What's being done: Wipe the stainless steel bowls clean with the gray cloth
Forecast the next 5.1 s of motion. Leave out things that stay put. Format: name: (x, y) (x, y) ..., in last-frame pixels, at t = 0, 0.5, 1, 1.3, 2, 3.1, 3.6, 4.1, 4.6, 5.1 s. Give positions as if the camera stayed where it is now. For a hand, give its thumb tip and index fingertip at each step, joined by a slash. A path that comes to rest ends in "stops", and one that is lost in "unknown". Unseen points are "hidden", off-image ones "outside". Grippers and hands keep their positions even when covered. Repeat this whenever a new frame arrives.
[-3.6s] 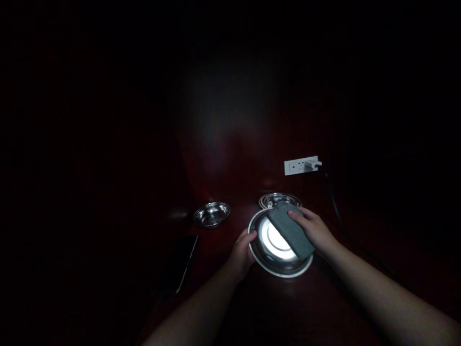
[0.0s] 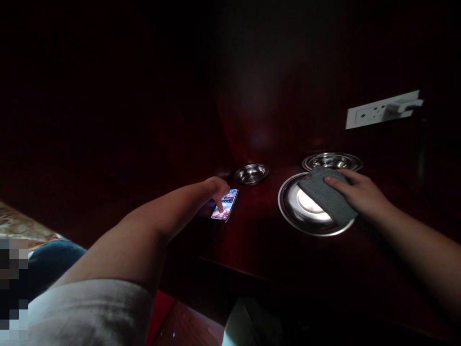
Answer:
gray cloth: hidden (326, 195) (331, 190) (333, 183) (334, 207) stops
stainless steel bowl: hidden (315, 203) (319, 197) (313, 195) (291, 174) (286, 176) (289, 176) (309, 168) (327, 170) (330, 173)
stack of stainless steel bowls: (331, 163) (331, 163) (331, 163) (331, 163) (331, 163) hidden (335, 163) (345, 146) (334, 151) (332, 158)
left hand: (222, 213)/(220, 202) (230, 207)/(222, 200) (285, 175)/(292, 187) (290, 183)/(293, 182) (291, 189)/(291, 188) (291, 190)/(294, 188) (292, 190)/(294, 190) (309, 181)/(314, 181) (319, 179)/(316, 176) (324, 178)/(307, 159)

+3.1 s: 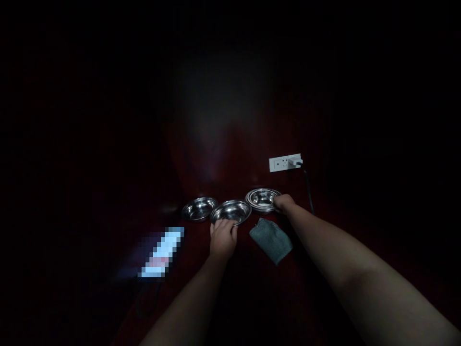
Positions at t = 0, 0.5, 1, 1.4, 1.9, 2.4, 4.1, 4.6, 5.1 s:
gray cloth: (271, 240) (271, 240) (271, 240) (271, 240) (271, 240) (271, 240) (262, 243) stops
stainless steel bowl: (231, 212) (233, 213) (249, 204) (262, 206) (265, 207) (265, 208) hidden hidden hidden
stack of stainless steel bowls: hidden (269, 198) (272, 185) (267, 189) (266, 194) (265, 198) stops
left hand: (236, 227)/(239, 225) (236, 226)/(238, 226) (250, 217)/(254, 216) (257, 213)/(256, 211) (261, 212)/(248, 195) (260, 211)/(249, 197) (210, 214)/(207, 210) unknown

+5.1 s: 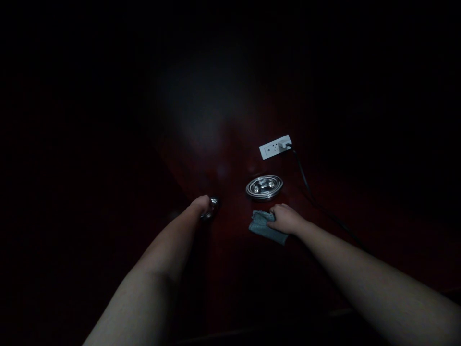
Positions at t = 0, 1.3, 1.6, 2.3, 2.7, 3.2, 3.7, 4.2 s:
gray cloth: (267, 228) (269, 217) (273, 210) (278, 206) (279, 194) (253, 208) (254, 221) (256, 223)
stainless steel bowl: (210, 207) (207, 198) (221, 195) (252, 215) (252, 214) (249, 214) (248, 212) (249, 210)
left hand: (214, 209)/(212, 206) (205, 197)/(206, 195) (212, 205)/(213, 204) (230, 217)/(225, 203) (240, 224)/(240, 216) (242, 222)/(238, 207) (240, 215)/(236, 204) (250, 222)/(242, 208)
right hand: (268, 223)/(272, 220) (271, 213)/(270, 206) (272, 208)/(269, 204) (267, 209)/(262, 205) (277, 193)/(274, 196) (257, 217)/(255, 212) (258, 224)/(263, 229) (255, 228)/(257, 227)

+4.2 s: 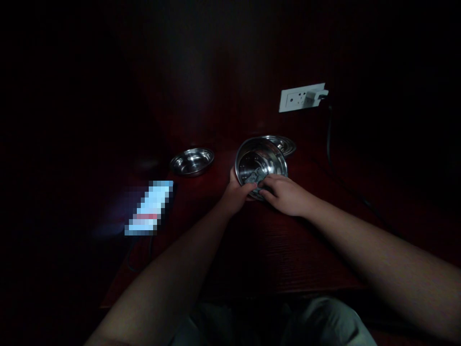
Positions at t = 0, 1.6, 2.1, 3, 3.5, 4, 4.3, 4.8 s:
gray cloth: (256, 185) (257, 196) (259, 199) (258, 190) stops
stainless steel bowl: (261, 168) hidden (273, 184) (267, 175) stops
right hand: (259, 191)/(259, 191) (258, 204)/(252, 203) (264, 206)/(261, 208) (263, 197)/(260, 195) (268, 195)/(267, 195) (265, 197)/(264, 197) (268, 194)/(267, 195) (265, 199)/(264, 198)

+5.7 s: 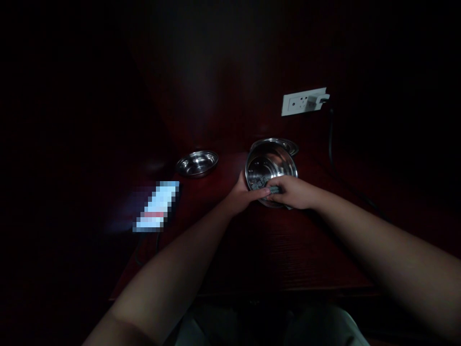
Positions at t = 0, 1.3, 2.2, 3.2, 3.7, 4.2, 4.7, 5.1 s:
left hand: (268, 193)/(257, 166) (261, 192)/(261, 173) (266, 197)/(264, 177) (256, 175)/(259, 176) (267, 196)/(266, 178) (264, 188)/(264, 173) (266, 188)/(264, 171) (265, 187)/(265, 174)
right hand: (268, 198)/(267, 197) (275, 194)/(272, 193) (268, 202)/(267, 202) (264, 203)/(258, 201) (267, 201)/(264, 200) (279, 194)/(272, 194) (267, 198)/(262, 196) (267, 198)/(260, 195)

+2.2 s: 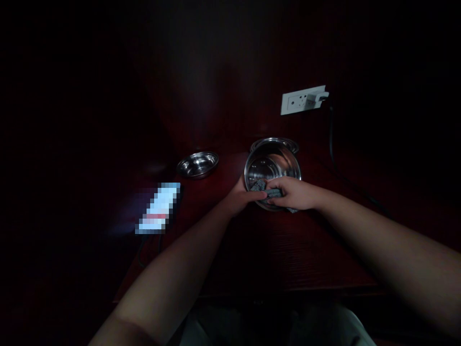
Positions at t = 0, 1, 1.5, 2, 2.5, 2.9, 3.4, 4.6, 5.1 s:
left hand: (267, 196)/(264, 176) (256, 175)/(260, 175) (268, 196)/(267, 177) (265, 188)/(264, 173) stops
right hand: (269, 202)/(268, 202) (265, 203)/(259, 201) (268, 201)/(265, 200) (280, 193)/(273, 193) (268, 197)/(263, 196) stops

